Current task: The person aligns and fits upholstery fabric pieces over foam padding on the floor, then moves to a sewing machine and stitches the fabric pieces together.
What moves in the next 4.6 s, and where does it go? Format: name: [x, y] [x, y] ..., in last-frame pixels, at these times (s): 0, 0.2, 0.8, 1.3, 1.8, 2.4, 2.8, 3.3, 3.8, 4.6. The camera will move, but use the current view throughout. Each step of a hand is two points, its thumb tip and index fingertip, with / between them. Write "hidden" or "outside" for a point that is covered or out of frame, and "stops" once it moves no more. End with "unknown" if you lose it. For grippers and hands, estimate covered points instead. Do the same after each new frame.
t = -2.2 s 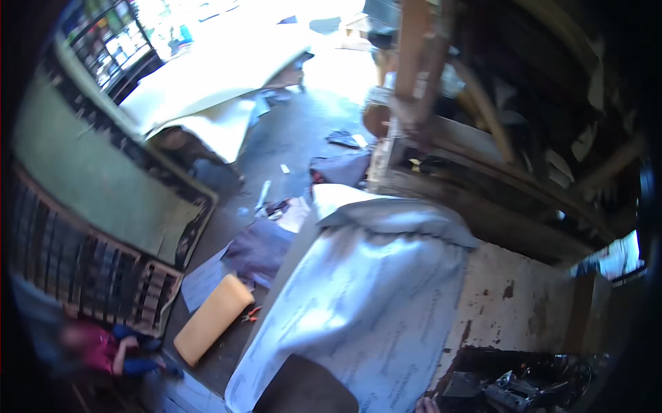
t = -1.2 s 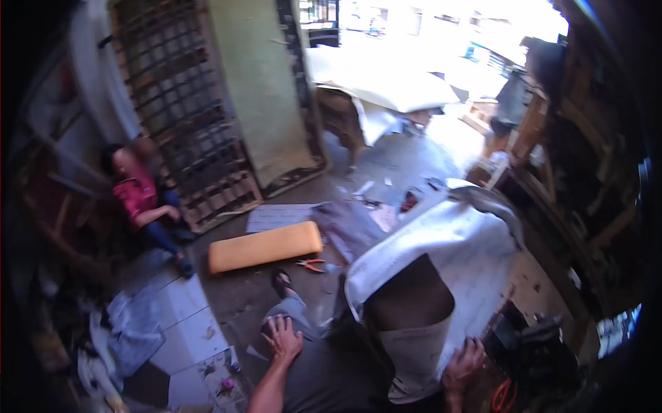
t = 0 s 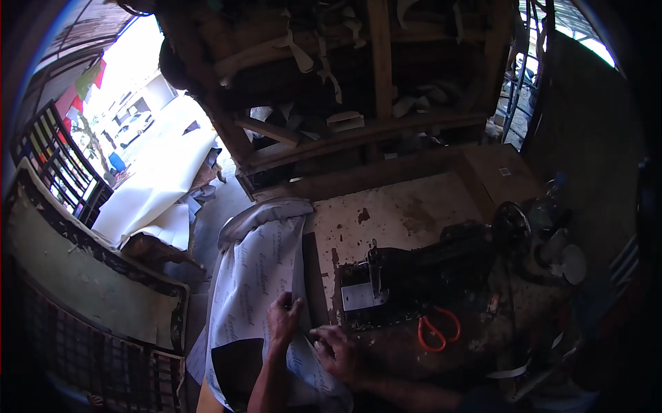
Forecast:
white-backed printed upholstery fabric: [259, 299] [258, 300] [292, 321] [299, 326] [298, 327] [287, 334] [283, 339] [277, 343] [272, 344] [288, 321]
plain gray upholstery fabric panel: [312, 274] [312, 274] [312, 274] [312, 274] [312, 274] [312, 274] [318, 268] [319, 260] [218, 293] [218, 293]
left hand: [301, 298]/[295, 295] [293, 306]/[290, 300] [335, 373]/[334, 366] [313, 279]/[333, 260] [321, 271]/[332, 257] [288, 270]/[288, 257] [275, 276]/[275, 262] [271, 275]/[277, 264] [256, 296]/[265, 282] [321, 246]/[316, 238]
right hand: [316, 343]/[312, 330] [316, 345]/[315, 323] [343, 335]/[345, 317] [341, 331]/[343, 306] [341, 330]/[341, 307] [326, 333]/[327, 308] [307, 310]/[312, 292] [295, 298]/[300, 291] [274, 307]/[282, 302] [326, 285]/[332, 285]

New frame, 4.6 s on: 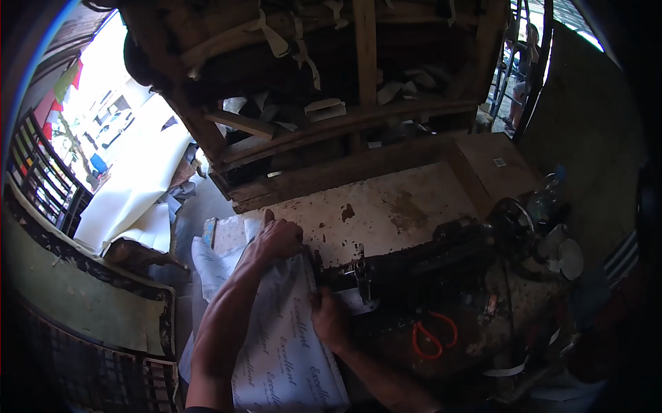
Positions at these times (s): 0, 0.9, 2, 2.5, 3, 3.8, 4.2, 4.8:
white-backed printed upholstery fabric: [274, 325] [277, 300] [251, 295] [253, 297] [250, 305] [250, 297] [253, 297] [256, 296]
right hand: [310, 293]/[316, 292] [314, 291]/[312, 278] [314, 290]/[314, 280] [313, 290]/[313, 280] [314, 292]/[315, 280] [314, 289]/[312, 277] [315, 290]/[314, 279] [315, 297]/[313, 283]

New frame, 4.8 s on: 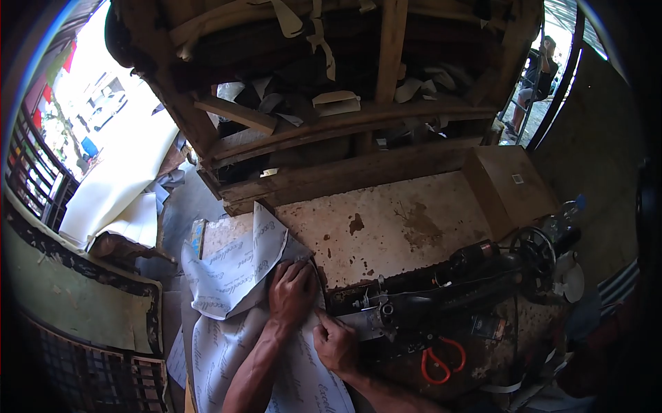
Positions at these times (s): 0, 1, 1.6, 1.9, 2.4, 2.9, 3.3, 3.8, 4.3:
white-backed printed upholstery fabric: [253, 320] [290, 366] [291, 364] [292, 361] [295, 369] [298, 367] stops
black sewing machine handwheel: [533, 259] [533, 259] [533, 259] [533, 259] [526, 252] [521, 247] [532, 262] stops
left hand: [312, 274]/[311, 265] [370, 349]/[368, 322] [371, 351]/[375, 328] [371, 351]/[375, 329] [370, 349]/[371, 331] [371, 352]/[374, 333] [371, 352]/[373, 333] [375, 358]/[376, 340] [375, 360]/[377, 347]
right hand: [320, 322]/[318, 306] [369, 383]/[371, 372] [372, 376]/[374, 365] [445, 363]/[448, 348] [521, 212]/[527, 216] [510, 209]/[517, 209] [556, 244]/[552, 240] [539, 215]/[535, 223] [546, 224]/[538, 231]

